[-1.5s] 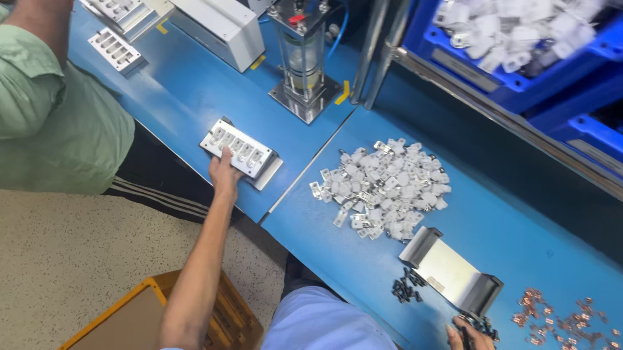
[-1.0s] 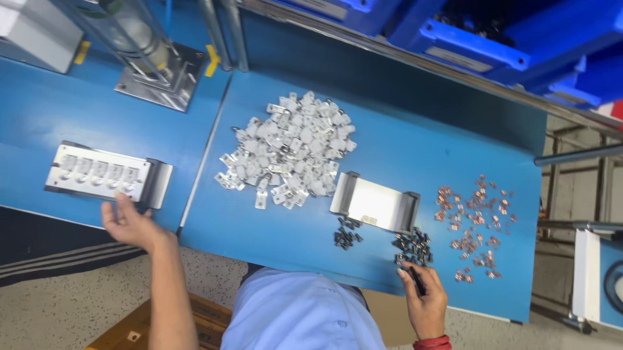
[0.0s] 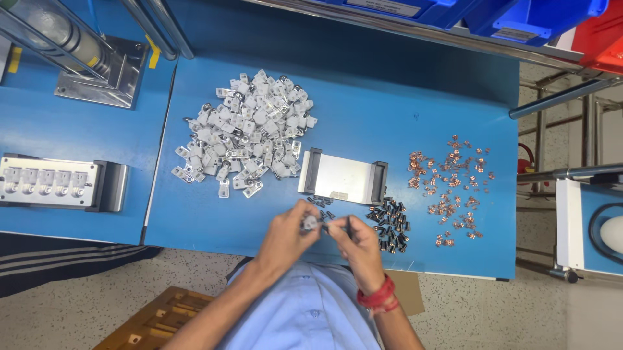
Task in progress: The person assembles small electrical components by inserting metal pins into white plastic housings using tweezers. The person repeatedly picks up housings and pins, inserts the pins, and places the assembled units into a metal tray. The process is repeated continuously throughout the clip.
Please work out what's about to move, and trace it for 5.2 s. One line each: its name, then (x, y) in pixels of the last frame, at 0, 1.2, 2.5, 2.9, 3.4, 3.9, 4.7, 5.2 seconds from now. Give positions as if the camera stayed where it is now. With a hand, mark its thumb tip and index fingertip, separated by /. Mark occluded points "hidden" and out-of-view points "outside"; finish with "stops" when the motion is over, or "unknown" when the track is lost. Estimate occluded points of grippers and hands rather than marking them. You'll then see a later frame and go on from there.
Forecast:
white five-slot metal tray: hidden (96, 132) (96, 132) (96, 132) (112, 140) (368, 183) (359, 182) (359, 182)
black tweezers: (349, 229) (386, 240) (365, 261) (359, 261) (352, 245) (413, 255) (369, 236) (385, 188)
white plastic housing: (311, 224) (295, 218) (295, 218) (295, 218) (295, 218) (295, 218) (323, 224) (372, 184)
white plastic housing: hidden hidden (318, 236) (307, 236) (327, 242) (402, 248) (385, 186) (385, 186)
left hand: (318, 227)/(314, 214) (291, 227)/(292, 203) (325, 241)/(330, 227) (318, 243)/(324, 227) (140, 167)/(155, 120) (353, 213)/(381, 164) (327, 233)/(326, 214) (284, 185)/(303, 164)
right hand: (333, 231)/(330, 229) (370, 234)/(387, 232) (363, 265)/(361, 257) (349, 260)/(343, 250) (325, 249)/(337, 230) (387, 254)/(400, 239) (347, 241)/(364, 220) (369, 192)/(380, 175)

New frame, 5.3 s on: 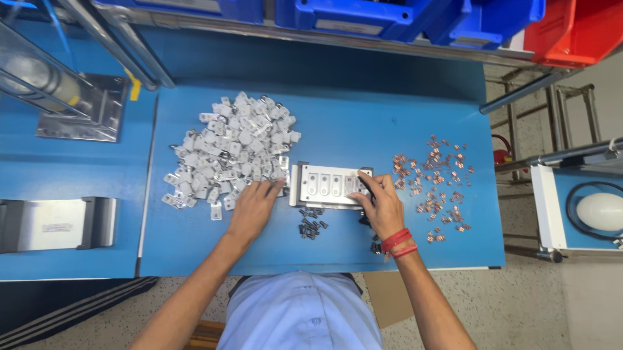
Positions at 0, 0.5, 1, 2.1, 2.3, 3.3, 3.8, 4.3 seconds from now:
black tweezers: (367, 189) (356, 229) (346, 246) (355, 234) (353, 186) (346, 249) (348, 241) (338, 248)
white plastic housing: hidden (282, 227) (304, 228) (339, 226) (336, 183) stops
left hand: (266, 202)/(281, 178) (279, 231)/(281, 223) (306, 236)/(311, 214) (301, 240)/(314, 210) (276, 203)/(290, 180) (313, 244)/(319, 224) (319, 250)/(326, 234) (316, 248)/(325, 229)
right hand: (354, 197)/(362, 176) (347, 227)/(355, 223) (324, 250)/(327, 242) (336, 232)/(342, 216) (340, 192)/(346, 177) (326, 249)/(329, 240) (327, 245)/(332, 238) (340, 256)/(342, 248)

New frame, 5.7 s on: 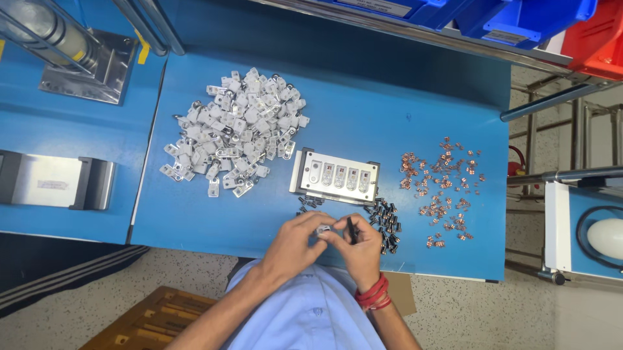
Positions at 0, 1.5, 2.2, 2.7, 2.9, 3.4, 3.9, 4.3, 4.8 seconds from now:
white five-slot metal tray: (340, 177) (322, 175) (23, 175) hidden hidden hidden hidden hidden hidden
black tweezers: (351, 230) (396, 258) (363, 238) (473, 266) (473, 261) (455, 239) (451, 240) (458, 231) (403, 253)
left hand: (325, 239)/(332, 222) (310, 185)/(311, 176) (43, 190)/(42, 188) (346, 231)/(353, 213) (347, 233)/(349, 220) (342, 219)/(338, 210) (357, 235)/(355, 234) (363, 244)/(363, 247) (374, 247)/(373, 252)
right hand: (324, 233)/(336, 227) (381, 245)/(387, 239) (361, 234)/(360, 226) (461, 257)/(465, 254) (454, 255)/(470, 257) (438, 233)/(445, 231) (432, 235)/(446, 230) (441, 225)/(452, 228) (392, 253)/(396, 243)

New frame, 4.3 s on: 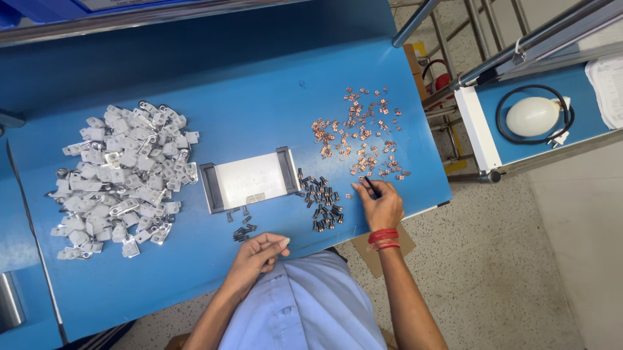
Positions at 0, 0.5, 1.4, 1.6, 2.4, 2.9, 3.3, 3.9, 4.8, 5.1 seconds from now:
black tweezers: (373, 188) (314, 239) (314, 214) (366, 173) (319, 233) (281, 263) (350, 179) (291, 257) (343, 156) (315, 232)
left hand: (283, 243)/(288, 244) (295, 240)/(300, 244) (256, 238)/(271, 241) (259, 247)/(272, 243) (269, 242)/(276, 246) (276, 253)/(270, 263) (260, 235)/(251, 224) (272, 248)/(279, 242) (259, 242)/(267, 236) (263, 248)/(275, 239)
right hand: (356, 188)/(368, 186) (302, 244)/(305, 232) (297, 216)/(307, 205) (346, 171)/(357, 166) (304, 234)/(304, 224) (266, 270)/(266, 250) (331, 179)/(343, 174) (284, 256)/(284, 240) (330, 163)/(340, 153) (294, 236)/(295, 235)

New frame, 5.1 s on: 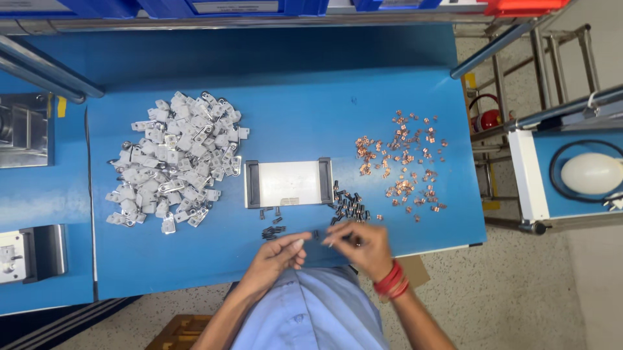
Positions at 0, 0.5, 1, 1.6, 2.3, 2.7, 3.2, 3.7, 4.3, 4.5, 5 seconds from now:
black tweezers: (352, 239) (330, 278) (392, 183) (318, 259) (322, 251) (332, 248) (380, 226) (396, 220) (402, 221) (406, 226) (323, 257)
left hand: (298, 245)/(308, 239) (301, 275)/(303, 281) (289, 241)/(295, 232) (292, 259)/(299, 250) (294, 250)/(295, 241) (305, 258)/(306, 245) (289, 238)/(289, 221) (284, 242)/(287, 229) (286, 242)/(286, 228) (290, 241)/(289, 227) (300, 250)/(303, 230)
right hand: (331, 239)/(332, 238) (309, 282)/(314, 269) (377, 180)/(389, 175) (299, 268)/(303, 261) (305, 260)/(306, 253) (316, 267)/(314, 253) (372, 219)/(380, 212) (381, 218)/(392, 210) (383, 222)/(390, 218) (387, 226)/(390, 218) (314, 257)/(310, 242)

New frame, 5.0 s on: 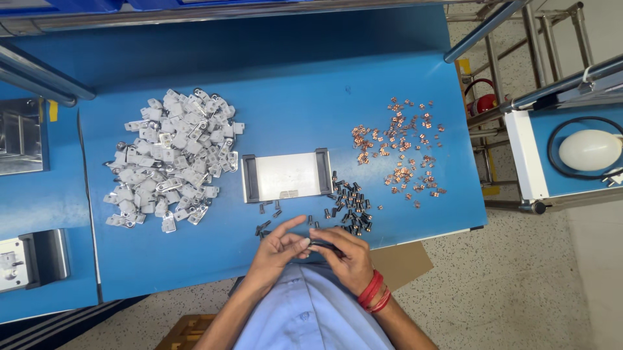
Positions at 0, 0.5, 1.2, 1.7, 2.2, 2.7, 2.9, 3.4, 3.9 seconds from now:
black tweezers: (326, 246) (321, 252) (378, 223) (322, 242) (343, 232) (431, 211) (424, 215) (416, 221) (348, 253)
left hand: (304, 241)/(306, 221) (300, 252)/(300, 231) (302, 232)/(305, 227) (298, 235)/(305, 234) (292, 224)/(294, 209) (284, 217)/(286, 207) (285, 221)/(284, 210) (286, 223)/(285, 215) (304, 244)/(311, 238)
right hand: (318, 246)/(313, 231) (305, 257)/(307, 240) (365, 219)/(366, 213) (311, 243)/(309, 230) (325, 248)/(338, 225) (411, 210)/(422, 210) (415, 209)/(418, 201) (402, 219)/(410, 208) (333, 252)/(336, 236)

